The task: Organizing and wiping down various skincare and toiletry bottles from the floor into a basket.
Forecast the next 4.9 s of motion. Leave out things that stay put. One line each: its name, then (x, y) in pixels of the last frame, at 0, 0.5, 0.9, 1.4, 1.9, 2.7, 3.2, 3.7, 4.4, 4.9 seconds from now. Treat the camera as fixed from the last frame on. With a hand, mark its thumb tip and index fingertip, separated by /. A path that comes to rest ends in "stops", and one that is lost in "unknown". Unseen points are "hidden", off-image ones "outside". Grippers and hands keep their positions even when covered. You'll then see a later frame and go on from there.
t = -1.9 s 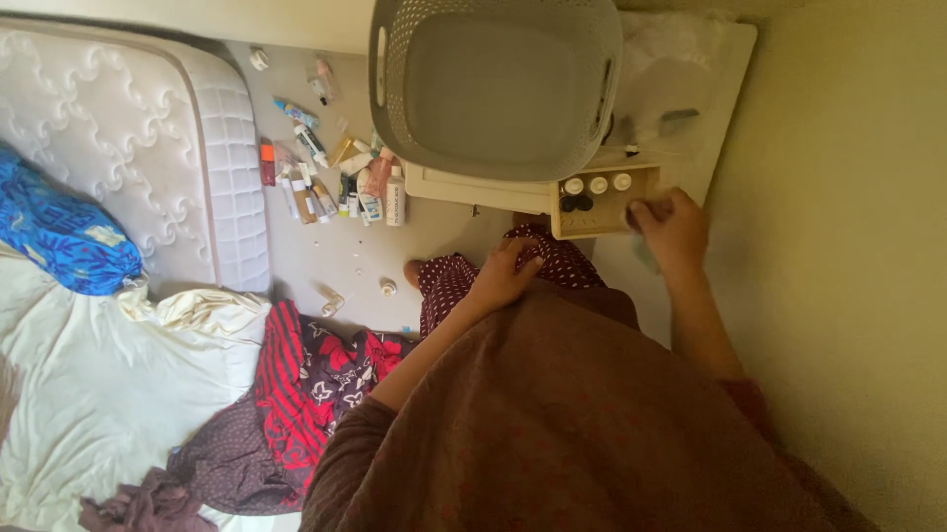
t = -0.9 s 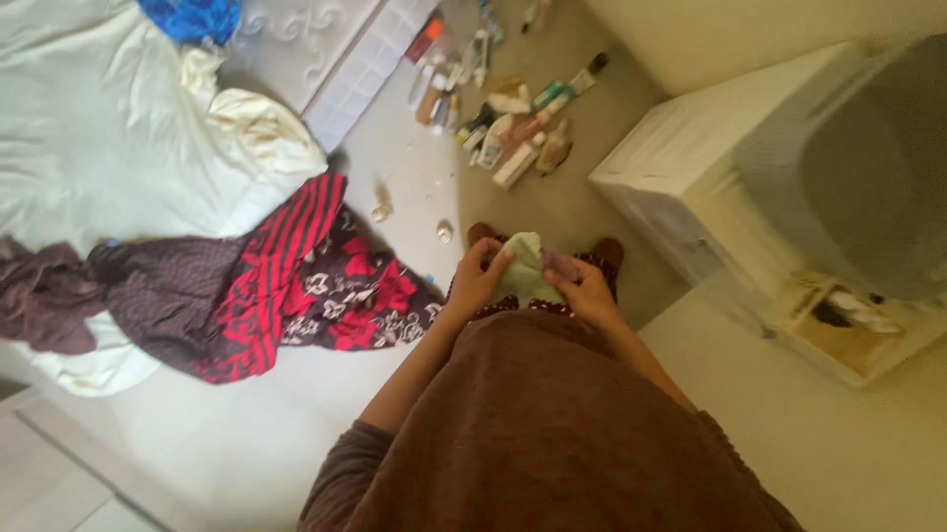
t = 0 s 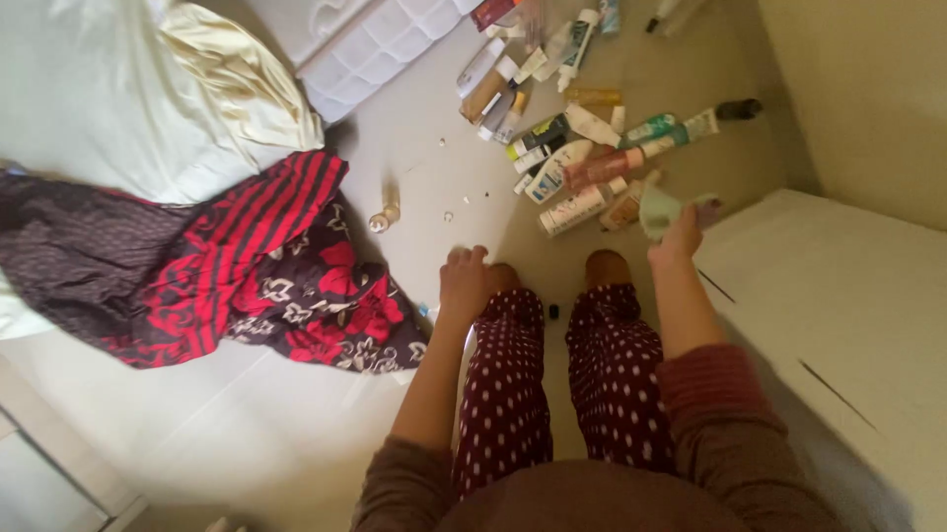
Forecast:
green and purple cloth: (669, 211) (667, 99) (695, 49) (653, 57) (443, 274) (425, 254) (416, 256) (420, 230) (481, 225) (488, 250)
slim white-labelled bottle with black cap: hidden (529, 197) (531, 199) (532, 148) (495, 222) (477, 258) (416, 228) (392, 237) (482, 270) (488, 280)
left hand: (485, 266)/(484, 252) (515, 228)/(514, 208) (524, 221)/(519, 212) (535, 181)/(533, 171) (502, 288)/(509, 253) (450, 312)/(495, 278) (435, 272)/(400, 263) (422, 274)/(381, 256) (486, 264)/(477, 253) (494, 273)/(488, 261)
right hand: (696, 200)/(694, 198) (679, 93)/(691, 85) (710, 37)/(724, 29) (664, 53)/(669, 32) (506, 325)/(488, 232) (511, 246)/(454, 238) (439, 264)/(403, 243) (417, 229)/(397, 204) (473, 226)/(468, 218) (490, 252)/(486, 253)

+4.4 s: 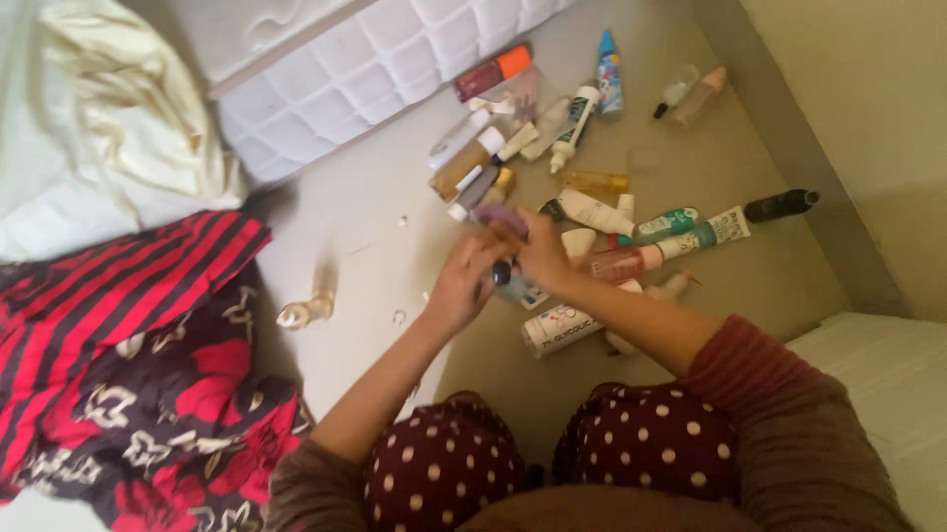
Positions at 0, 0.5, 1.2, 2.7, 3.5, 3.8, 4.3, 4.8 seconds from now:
green and purple cloth: (505, 229) (492, 270) (533, 255) (578, 241) (542, 276) (494, 267) (545, 246) (566, 233)
slim white-labelled bottle with black cap: (502, 273) (488, 302) (466, 274) (455, 253) (343, 239) (409, 206) (429, 237) (428, 249)
clear round bottle with black cap: (676, 90) (676, 90) (676, 90) (533, 218) (369, 238) (490, 206) (491, 226) (471, 223)
left hand: (507, 270)/(507, 248) (495, 298)/(497, 278) (481, 271)/(477, 269) (503, 263)/(494, 216) (394, 301)/(444, 194) (463, 256)/(494, 171) (507, 277)/(510, 169) (493, 269)/(496, 176)
right hand: (496, 226)/(490, 218) (496, 271)/(487, 274) (549, 232)/(538, 227) (550, 213)/(518, 203) (542, 242)/(507, 216) (528, 264)/(504, 190) (501, 257)/(514, 181) (515, 259)/(543, 190)

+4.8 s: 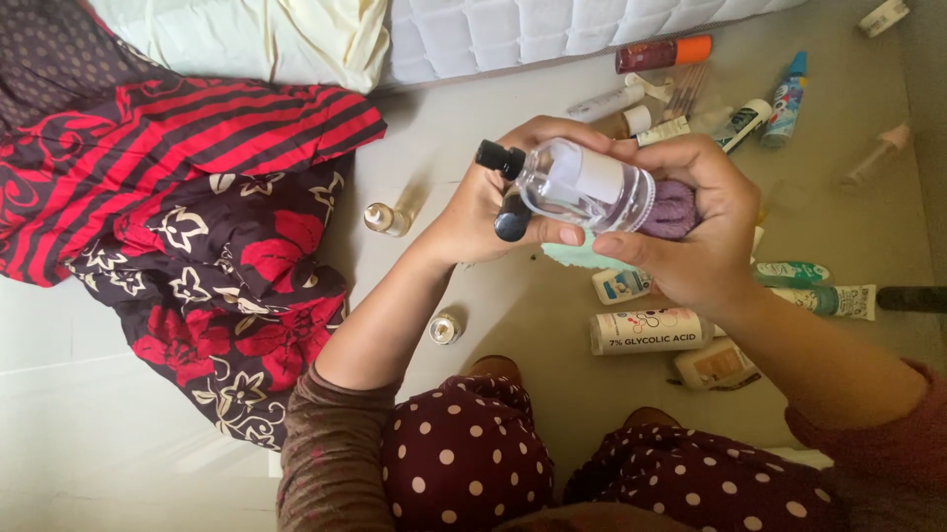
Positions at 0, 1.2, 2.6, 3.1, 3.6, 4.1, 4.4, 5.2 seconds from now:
green and purple cloth: (658, 216) (599, 314) hidden (678, 282) (668, 263) (652, 265) (643, 266) (639, 277)
slim white-labelled bottle with black cap: (513, 219) (383, 355) (358, 371) (374, 372) (422, 359) (420, 357) (421, 357) (429, 357)
clear round bottle with black cap: (577, 183) (388, 330) (451, 257) stops
small white bottle with black pump: hidden (601, 249) (601, 249) (601, 249) (601, 249) (601, 249) (618, 255) (609, 270)
left hand: (584, 241)/(596, 148) (393, 346)/(378, 317) (367, 343)/(361, 333) (387, 345)/(381, 340) (440, 335)/(436, 341) (439, 332)/(434, 338) (441, 333)/(436, 338) (449, 334)/(443, 341)
right hand: (601, 238)/(636, 172) (584, 322)/(577, 311) (663, 324)/(652, 285) (678, 304)/(672, 282) (655, 265)/(652, 249) (626, 263)/(638, 261) (627, 280)/(638, 263) (632, 292)/(630, 275)

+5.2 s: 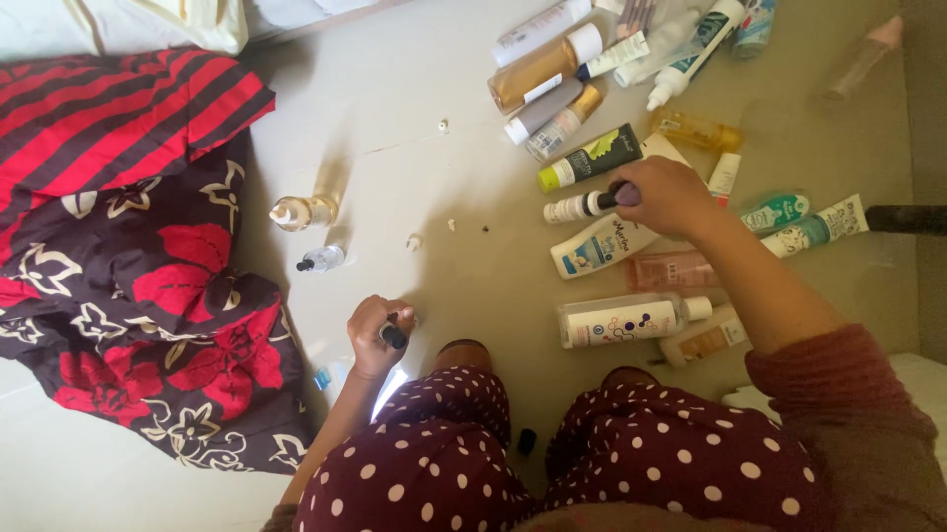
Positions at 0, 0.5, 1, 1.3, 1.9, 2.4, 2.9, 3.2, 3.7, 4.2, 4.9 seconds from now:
green and purple cloth: (626, 194) (602, 209) (645, 158) (625, 153) (520, 281) (634, 60) (618, 50) (627, 104) (577, 271) (568, 190) (512, 256)
slim white-labelled bottle with black cap: (392, 334) (397, 331) (412, 290) (499, 251) (493, 258) (488, 265) (482, 252) (482, 252) (515, 275) (497, 251) (495, 286)
small white bottle with black pump: (579, 207) (569, 208) (561, 177) stops
small white tube with dark cap: (614, 56) (614, 56) (614, 56) (614, 56) (614, 56) (614, 56) (598, 33) (591, 87) (547, 274) (528, 268) (523, 301)
left hand: (411, 304)/(405, 312) (415, 302)/(409, 310) (435, 281)/(435, 282) (517, 261)/(508, 255) (550, 300)/(543, 292) (490, 264)/(490, 290) (487, 256)/(485, 265) (484, 256)/(488, 269) (542, 291)/(532, 276) (516, 260)/(528, 266) (510, 287)/(524, 293)
right hand: (619, 213)/(616, 193) (588, 221)/(581, 186) (657, 166)/(661, 133) (637, 177)/(641, 140) (534, 281)/(529, 261) (641, 67)/(622, 44) (626, 54)/(633, 23) (626, 130)/(628, 93) (590, 289)/(574, 264) (558, 260)/(528, 229) (522, 267)/(507, 233)

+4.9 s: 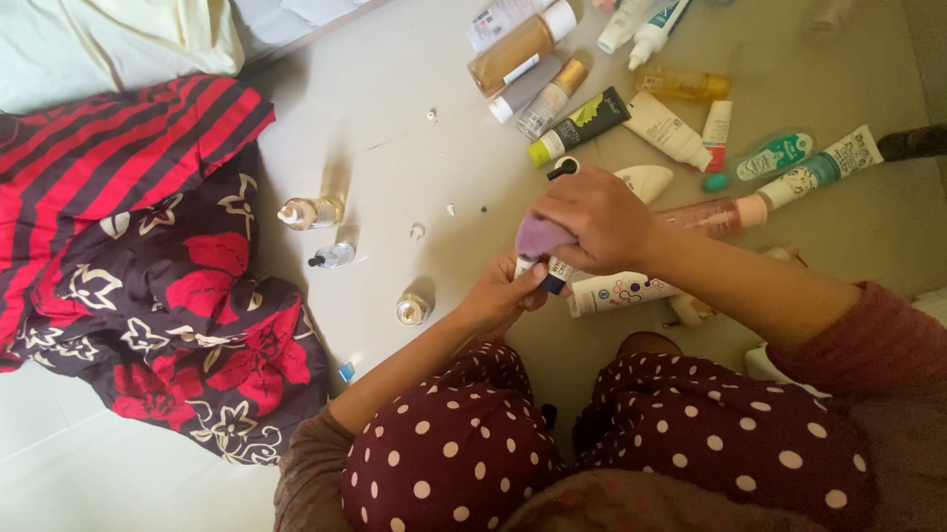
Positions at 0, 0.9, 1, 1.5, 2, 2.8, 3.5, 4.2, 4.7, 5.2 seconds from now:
green and purple cloth: (543, 236) (543, 242) (578, 194) (662, 179) (721, 168) (619, 166) (584, 191) (592, 268) (563, 224) (543, 234)
slim white-labelled bottle with black cap: (525, 267) (528, 281) (521, 278) (479, 265) (489, 260) (479, 242) (486, 242) (495, 242) (503, 264) (447, 278)
small white tube with dark cap: (558, 273) (552, 293) (547, 278) (505, 252) (513, 246) (502, 235) (507, 234) (518, 244) (522, 248) (464, 255)
pink and white tube: (716, 133) (716, 133) (716, 133) (716, 133) (726, 101) (550, 193) (551, 204) (549, 187) (547, 246) (490, 245)
left hand: (540, 268)/(552, 275) (549, 295)/(559, 295) (545, 292)/(552, 292) (513, 276)/(523, 260) (523, 266)/(525, 252) (533, 248)/(524, 227) (523, 248)/(551, 239) (539, 260)/(544, 240) (552, 280)/(555, 258) (508, 270)/(502, 246)
right hand: (552, 247)/(538, 215) (546, 238)/(535, 222) (581, 198)/(567, 197) (700, 150)/(734, 146) (701, 160)/(733, 133) (586, 202)/(588, 175) (582, 203)/(555, 167) (571, 257)/(550, 229) (541, 233)/(534, 200) (519, 255)/(495, 232)

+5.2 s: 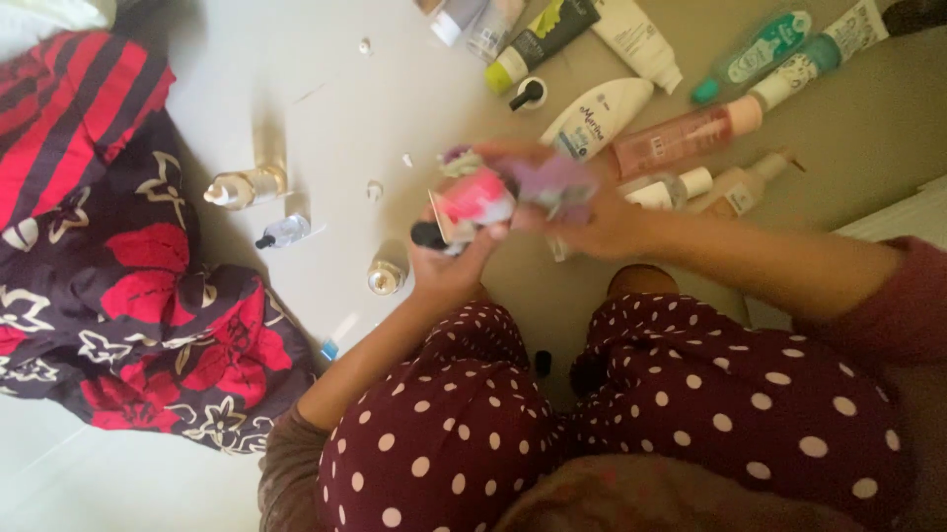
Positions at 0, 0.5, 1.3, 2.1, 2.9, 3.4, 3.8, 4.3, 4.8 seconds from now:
green and purple cloth: (545, 183) (526, 224) (544, 216) (559, 244) (628, 90) (642, 87) (792, 47) (704, 56) (593, 68)
slim white-labelled bottle with black cap: (431, 236) (451, 233) (429, 225) (419, 215) (411, 232) (416, 236) (405, 237) (361, 248) (357, 255)
small white tube with dark cap: (445, 219) (466, 224) (460, 231) (448, 220) (440, 237) (444, 243) (434, 240) (395, 246) (391, 252)
pink and white tube: (478, 204) (482, 206) (464, 204) (453, 196) (443, 218) (447, 224) (434, 222) (388, 226) (382, 232)
left hand: (502, 225)/(495, 196) (499, 229)/(489, 186) (487, 218)/(472, 189) (467, 201)/(465, 185) (439, 213)/(448, 203) (441, 218)/(449, 209) (424, 216)/(430, 204) (370, 223)/(381, 209) (364, 229)/(376, 215)
right hand: (515, 211)/(485, 181) (508, 254)/(482, 192) (513, 245)/(523, 230) (540, 246)/(546, 245) (615, 115)/(622, 96) (656, 87)/(666, 77) (812, 5)/outside unknown

